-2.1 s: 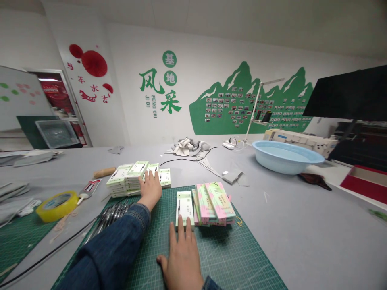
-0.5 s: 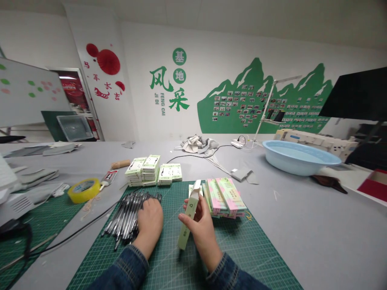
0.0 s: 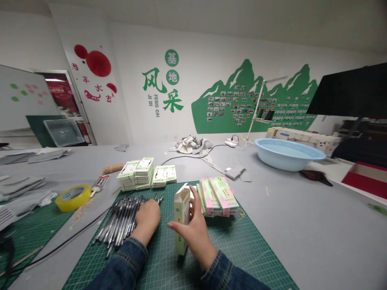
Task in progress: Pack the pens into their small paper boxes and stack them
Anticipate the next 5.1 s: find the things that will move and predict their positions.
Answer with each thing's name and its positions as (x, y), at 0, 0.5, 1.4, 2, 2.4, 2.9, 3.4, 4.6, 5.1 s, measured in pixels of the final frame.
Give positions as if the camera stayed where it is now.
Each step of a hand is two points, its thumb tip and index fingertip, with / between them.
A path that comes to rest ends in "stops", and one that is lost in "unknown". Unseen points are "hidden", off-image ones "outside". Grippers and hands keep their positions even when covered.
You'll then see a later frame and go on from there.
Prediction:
green and white pen box: (182, 220) (180, 209) (170, 212) (172, 214) stops
bunch of black gel pens: (151, 206) (152, 202) (151, 178) (164, 186) (163, 187) (162, 191) (163, 195) hidden hidden
left hand: (152, 208)/(153, 209) (156, 203)/(157, 203) (162, 173)/(161, 173) (173, 184)/(177, 178) (175, 189)/(170, 189) (176, 195)/(172, 191) (176, 196)/(170, 192) (173, 201)/(174, 190) (171, 201)/(175, 196)
right hand: (170, 222)/(190, 189) (174, 224)/(185, 188) (174, 229)/(173, 193) (177, 229)/(175, 193) (177, 229)/(175, 193) (166, 233)/(175, 190) (174, 229)/(178, 191) (170, 231)/(180, 193) (172, 232)/(177, 197)

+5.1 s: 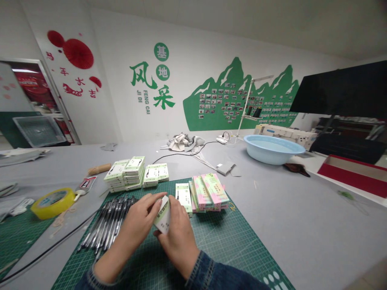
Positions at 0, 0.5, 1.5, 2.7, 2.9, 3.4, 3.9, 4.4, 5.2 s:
green and white pen box: (163, 215) (162, 217) (180, 193) (184, 194) stops
green and white pen box: (134, 164) (134, 164) (134, 164) (155, 174) (165, 195) (168, 219) (169, 221) (169, 215) (164, 211)
bunch of black gel pens: hidden hidden hidden hidden hidden (130, 210) (138, 211) (133, 203) (133, 189)
left hand: (162, 200)/(167, 195) (162, 202)/(167, 196) (177, 178)/(175, 178) (150, 182)/(153, 178) (159, 213)/(162, 196) (143, 211)/(137, 207) (141, 212)/(142, 210) (142, 198)/(140, 201) (144, 175)/(145, 183)
right hand: (164, 231)/(168, 196) (164, 232)/(166, 198) (180, 219)/(175, 201) (176, 211)/(178, 193) (174, 203)/(186, 187) (169, 212)/(185, 188) (168, 218)/(184, 188) (171, 220)/(175, 187) (170, 226)/(167, 191)

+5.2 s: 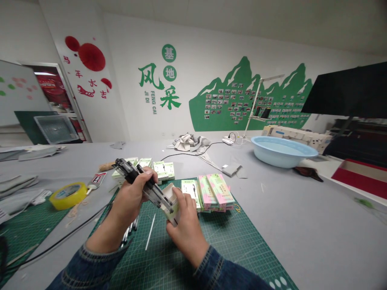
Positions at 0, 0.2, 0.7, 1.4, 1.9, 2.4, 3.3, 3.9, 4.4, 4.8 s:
green and white pen box: (172, 206) (171, 208) (169, 211) (172, 213) (174, 208) (173, 208) (176, 210) (172, 202) (189, 188) (192, 191)
bunch of black gel pens: (143, 184) (144, 182) (156, 186) (166, 192) (172, 201) (172, 203) hidden hidden hidden hidden
left hand: (152, 172)/(153, 180) (158, 173)/(156, 176) (171, 185)/(169, 185) (177, 196)/(174, 188) (170, 191)/(170, 189) (169, 199)/(170, 192) (172, 203)/(179, 197) (169, 182)/(166, 180) (185, 180)/(182, 173) (181, 190)/(183, 182)
right hand: (176, 223)/(174, 189) (176, 223)/(174, 188) (174, 225)/(173, 189) (171, 223)/(176, 188) (173, 224)/(183, 186) (172, 224)/(178, 191) (171, 220)/(180, 191) (171, 231)/(176, 195) (186, 206)/(187, 191) (185, 207)/(186, 195)

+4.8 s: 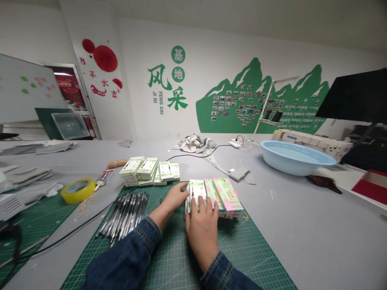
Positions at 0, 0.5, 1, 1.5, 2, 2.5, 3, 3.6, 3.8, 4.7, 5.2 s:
green and white pen box: (165, 171) (165, 171) (166, 167) (175, 166) (183, 214) (175, 224) (175, 222) (175, 221) (173, 219) stops
bunch of black gel pens: hidden hidden hidden hidden hidden (134, 208) (143, 207) (146, 198) (142, 199) (148, 202) (127, 191)
left hand: (186, 193)/(189, 184) (149, 194)/(148, 192) (175, 184)/(175, 173) (165, 173)/(166, 171) (169, 235)/(166, 228) (142, 206)/(139, 203) (146, 204)/(148, 204) (152, 193)/(151, 193) (154, 185)/(152, 189) (156, 194)/(155, 202) (147, 181)/(147, 182)
right hand: (190, 211)/(192, 199) (176, 224)/(170, 213) (179, 225)/(171, 214) (184, 214)/(186, 196) (186, 201)/(204, 182) (175, 222)/(183, 193) (177, 222)/(184, 193) (176, 222)/(180, 193) (174, 223)/(177, 194) (174, 226)/(180, 191) (172, 227)/(179, 191)

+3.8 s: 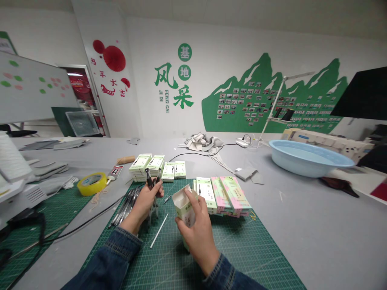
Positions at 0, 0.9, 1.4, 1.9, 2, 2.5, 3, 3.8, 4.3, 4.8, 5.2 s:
bunch of black gel pens: (152, 193) (157, 197) (141, 184) (170, 185) (172, 185) (180, 202) (182, 203) (182, 202) hidden hidden hidden
left hand: (163, 181)/(161, 184) (165, 190)/(163, 197) (159, 176)/(158, 177) (185, 186)/(183, 184) (188, 190)/(186, 188) (189, 205)/(188, 186) (182, 192)/(177, 192) (177, 198)/(179, 189) (180, 204)/(182, 196) (183, 201)/(188, 195) (185, 207)/(191, 198)
right hand: (183, 218)/(186, 190) (182, 220)/(189, 187) (180, 221)/(187, 187) (179, 224)/(188, 190) (179, 224)/(188, 191) (180, 222)/(191, 190) (179, 221)/(192, 192) (179, 223)/(193, 190) (179, 222)/(190, 195) (178, 223)/(194, 194) (179, 218)/(195, 193)

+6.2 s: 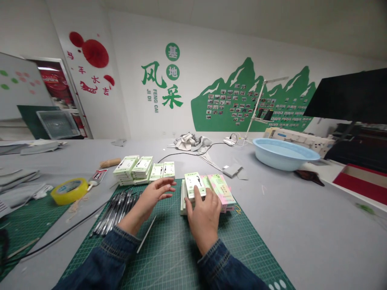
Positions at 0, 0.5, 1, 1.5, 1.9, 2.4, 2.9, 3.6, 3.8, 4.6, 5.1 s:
green and white pen box: (169, 169) (169, 169) (172, 166) (176, 166) (175, 161) (186, 197) (156, 213) (149, 218) (151, 216) (150, 218) (140, 226)
left hand: (172, 185)/(174, 180) (175, 182)/(173, 172) (177, 176)/(177, 173) (179, 176)/(181, 174) (171, 167)/(168, 161) (171, 226)/(171, 194) (153, 197)/(151, 188) (144, 218)/(147, 228) (146, 214)/(144, 224) (154, 221)/(155, 196) (154, 222)/(157, 199)
right hand: (190, 199)/(196, 187) (183, 210)/(181, 195) (184, 212)/(179, 197) (185, 213)/(180, 198) (184, 213)/(180, 196) (177, 203)/(189, 179) (166, 227)/(167, 198) (163, 236)/(167, 199) (165, 235)/(169, 198) (165, 231)/(174, 196) (162, 227)/(175, 196)

